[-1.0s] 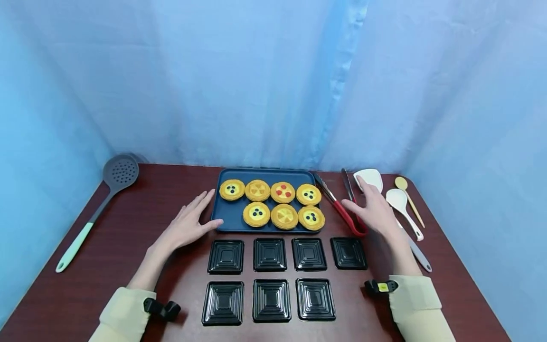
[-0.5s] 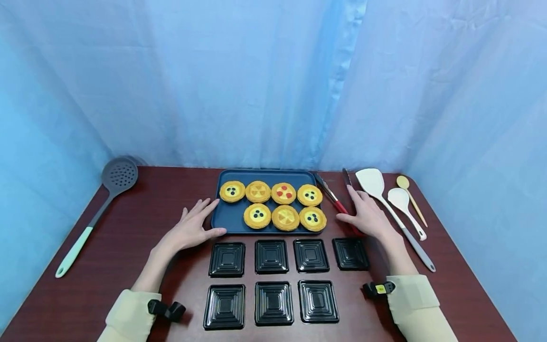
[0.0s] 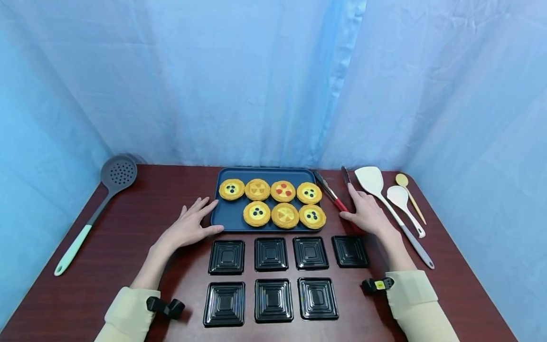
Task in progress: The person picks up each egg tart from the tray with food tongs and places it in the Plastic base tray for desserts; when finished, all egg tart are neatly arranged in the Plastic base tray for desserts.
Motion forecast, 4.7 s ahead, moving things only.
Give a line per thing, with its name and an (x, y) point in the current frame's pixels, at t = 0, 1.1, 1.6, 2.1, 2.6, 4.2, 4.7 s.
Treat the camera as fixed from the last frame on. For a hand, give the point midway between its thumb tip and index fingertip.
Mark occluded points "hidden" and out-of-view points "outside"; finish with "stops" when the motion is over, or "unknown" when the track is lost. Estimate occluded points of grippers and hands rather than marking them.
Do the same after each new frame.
red-handled metal tongs: (341, 199) (354, 183) (355, 184) (351, 204) (351, 217) (349, 223) (350, 222)
right hand: (348, 197) (367, 183) (367, 190) (361, 210) (364, 223) (361, 227) unknown

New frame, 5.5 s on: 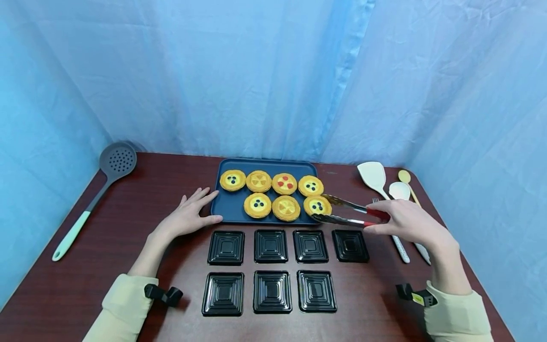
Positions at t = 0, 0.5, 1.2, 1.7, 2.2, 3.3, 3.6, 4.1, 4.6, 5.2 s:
red-handled metal tongs: (356, 215) (331, 208) (267, 234) (267, 235) (267, 235) (266, 236) (302, 204) (345, 191) stops
egg tart with three blueberries: (317, 207) (289, 202) (228, 240) stops
right hand: (368, 219) (344, 214) (288, 238) (282, 240) (280, 240) (284, 239) (312, 208) (358, 195) (355, 197) (353, 197)

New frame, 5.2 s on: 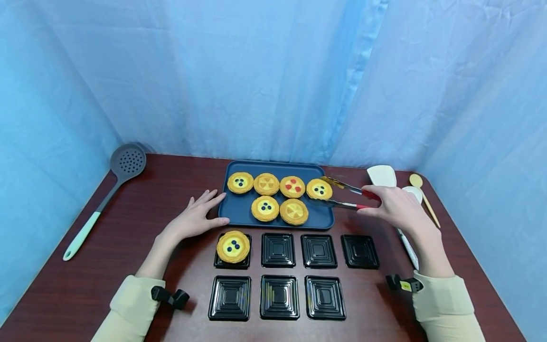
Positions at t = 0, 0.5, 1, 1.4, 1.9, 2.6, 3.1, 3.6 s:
red-handled metal tongs: (351, 197) (351, 196) (351, 196) (351, 197) (351, 196) (353, 195) (329, 232) (322, 239)
egg tart with three blueberries: (320, 190) (320, 190) (320, 190) (320, 190) (320, 190) (316, 187) (286, 235) (280, 244)
right hand: (363, 201) (364, 201) (363, 201) (363, 201) (363, 201) (367, 202) (341, 231) (333, 237)

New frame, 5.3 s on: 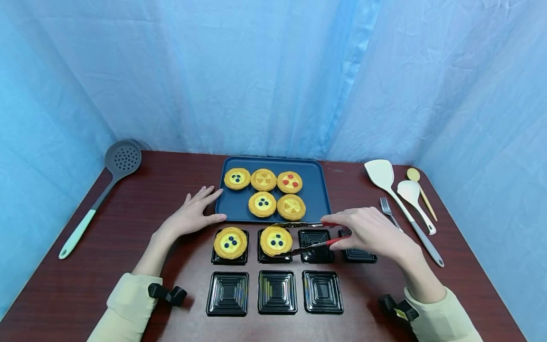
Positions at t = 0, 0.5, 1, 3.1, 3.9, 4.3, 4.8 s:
red-handled metal tongs: (319, 235) (319, 235) (320, 234) (330, 209) stops
right hand: (329, 234) (329, 234) (331, 232) (342, 213) stops

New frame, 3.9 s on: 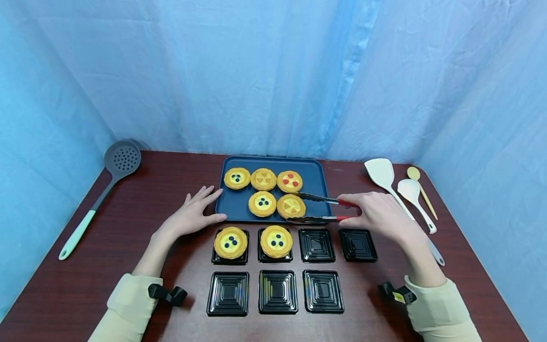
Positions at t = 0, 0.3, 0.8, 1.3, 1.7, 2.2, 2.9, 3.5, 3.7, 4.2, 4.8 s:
red-handled metal tongs: (330, 209) (330, 209) (330, 209) (330, 209) (331, 208) (363, 223) (362, 235) (363, 235) (362, 235) (363, 235) (343, 178)
egg tart with yellow fruit pieces: (291, 206) (291, 206) (291, 206) (291, 206) (291, 206) (316, 227) (317, 238) stops
right hand: (342, 213) (342, 213) (342, 213) (342, 213) (344, 212) (374, 225) (376, 235) (375, 236) (375, 236) (376, 235) (353, 180)

